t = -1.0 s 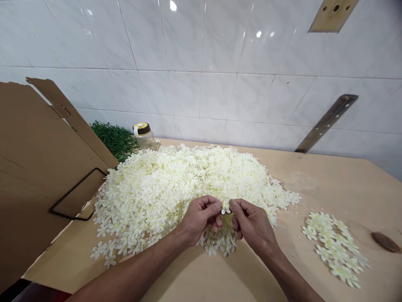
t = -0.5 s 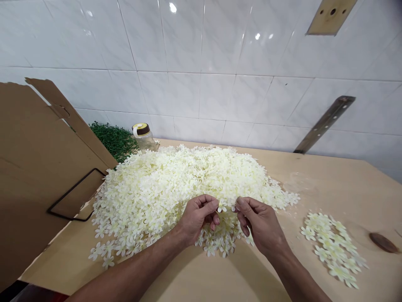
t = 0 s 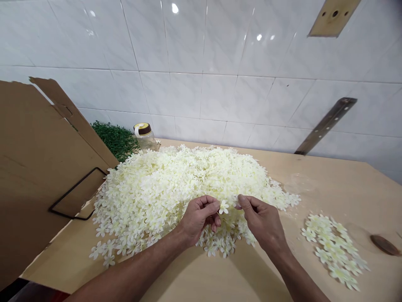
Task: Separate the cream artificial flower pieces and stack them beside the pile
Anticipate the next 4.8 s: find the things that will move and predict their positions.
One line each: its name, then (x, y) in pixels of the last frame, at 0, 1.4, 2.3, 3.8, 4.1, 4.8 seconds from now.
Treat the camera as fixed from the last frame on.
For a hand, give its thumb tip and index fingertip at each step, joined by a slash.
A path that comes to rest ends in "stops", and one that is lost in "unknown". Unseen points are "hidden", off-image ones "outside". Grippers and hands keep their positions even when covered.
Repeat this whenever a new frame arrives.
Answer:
left hand: (222, 203)/(219, 210) (226, 209)/(223, 210) (229, 215)/(224, 209) stops
right hand: (240, 198)/(238, 207) (230, 204)/(234, 223) (237, 201)/(238, 214) (245, 198)/(243, 195) (241, 202)/(239, 198) (240, 199)/(240, 196)

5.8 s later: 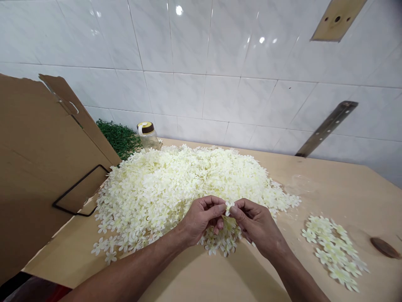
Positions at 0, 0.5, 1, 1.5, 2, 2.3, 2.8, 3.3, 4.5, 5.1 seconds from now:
small stack of cream artificial flower pieces: (229, 207) (228, 210) (227, 207) (227, 211) (226, 208) (219, 201) (224, 205) (224, 205) (228, 213) (226, 207)
left hand: (227, 206)/(226, 207) (229, 210)/(226, 210) (226, 205)/(224, 209) (225, 205)/(225, 210) (223, 202)/(222, 206) (220, 195)/(216, 200) (222, 200)/(221, 204) (222, 201)/(221, 204) (228, 208)/(226, 211) (223, 203)/(222, 209)
right hand: (232, 209)/(235, 219) (231, 207)/(237, 223) (229, 210)/(231, 218) (231, 207)/(232, 224) (231, 207)/(231, 219) (234, 205)/(234, 210) (239, 202)/(236, 213) (239, 201)/(238, 195) (232, 207)/(236, 223) (231, 212)/(233, 205)

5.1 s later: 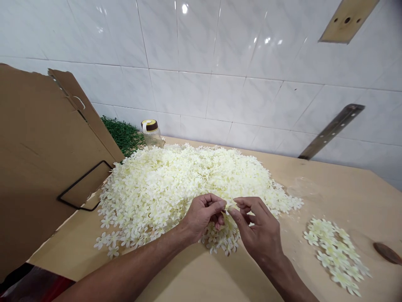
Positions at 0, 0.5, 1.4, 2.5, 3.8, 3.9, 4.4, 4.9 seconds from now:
left hand: (226, 202)/(225, 208) (227, 203)/(226, 209) (227, 203)/(227, 210) (231, 205)/(228, 213) (231, 207)/(232, 211) (232, 209)/(231, 212) (232, 210)/(229, 216) (228, 204)/(226, 213)
right hand: (234, 211)/(236, 204) (232, 210)/(229, 205) (232, 211)/(229, 206) (236, 208)/(230, 208) (236, 207)/(233, 210) (236, 208)/(235, 210) (236, 208)/(230, 213) (233, 210)/(236, 219)

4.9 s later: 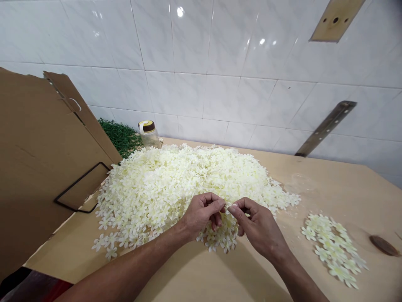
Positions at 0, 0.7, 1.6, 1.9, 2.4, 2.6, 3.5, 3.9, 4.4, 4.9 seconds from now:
small stack of cream artificial flower pieces: (227, 207) (228, 203) (226, 204) (228, 204) (221, 200) stops
left hand: (225, 201)/(223, 210) (224, 199)/(224, 206) (225, 200)/(222, 204) (225, 201)/(223, 206) (220, 196)/(217, 200) (219, 197)/(217, 201) (219, 198)/(215, 201) (219, 192)/(217, 193) (220, 198)/(218, 203) (222, 200)/(220, 204)
right hand: (230, 207)/(233, 216) (236, 199)/(237, 217) (232, 202)/(228, 207) (234, 201)/(231, 211) (239, 199)/(237, 207) (244, 198)/(243, 206) (246, 197)/(246, 201) (239, 190)/(239, 192) (229, 194)/(224, 192) (224, 202)/(224, 207)

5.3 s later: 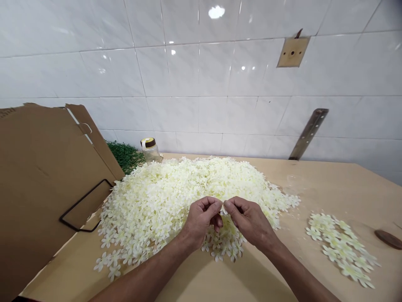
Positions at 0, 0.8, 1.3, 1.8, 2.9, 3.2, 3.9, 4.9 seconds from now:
small stack of cream artificial flower pieces: (223, 206) (221, 207) (219, 206) (216, 200) (221, 200) (222, 202) (223, 207) (215, 200)
left hand: (223, 202)/(221, 209) (220, 200)/(221, 209) (217, 198)/(214, 202) (215, 195)/(212, 202) (217, 198)/(217, 202) (221, 200)/(218, 204) (221, 202)/(221, 209) (212, 193)/(208, 203)
right hand: (225, 204)/(233, 219) (223, 202)/(231, 218) (225, 205)/(227, 218) (232, 200)/(233, 208) (231, 195)/(230, 193) (224, 201)/(221, 207) (223, 205)/(229, 216) (231, 198)/(232, 209)

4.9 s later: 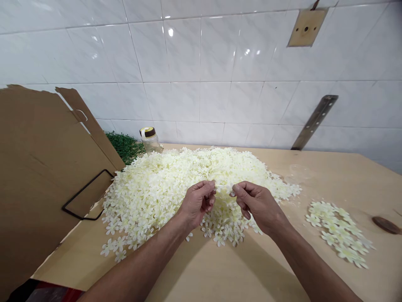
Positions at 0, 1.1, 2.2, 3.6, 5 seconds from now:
small stack of cream artificial flower pieces: (218, 189) (224, 190) (226, 200) (225, 189) (225, 193)
left hand: (216, 182)/(211, 192) (223, 188)/(219, 193) (227, 191)/(224, 199) (223, 187)/(222, 191) (222, 188)/(220, 189)
right hand: (234, 187)/(236, 197) (226, 191)/(226, 197) (227, 194)/(234, 207) (230, 191)/(224, 188) (229, 192)/(233, 204)

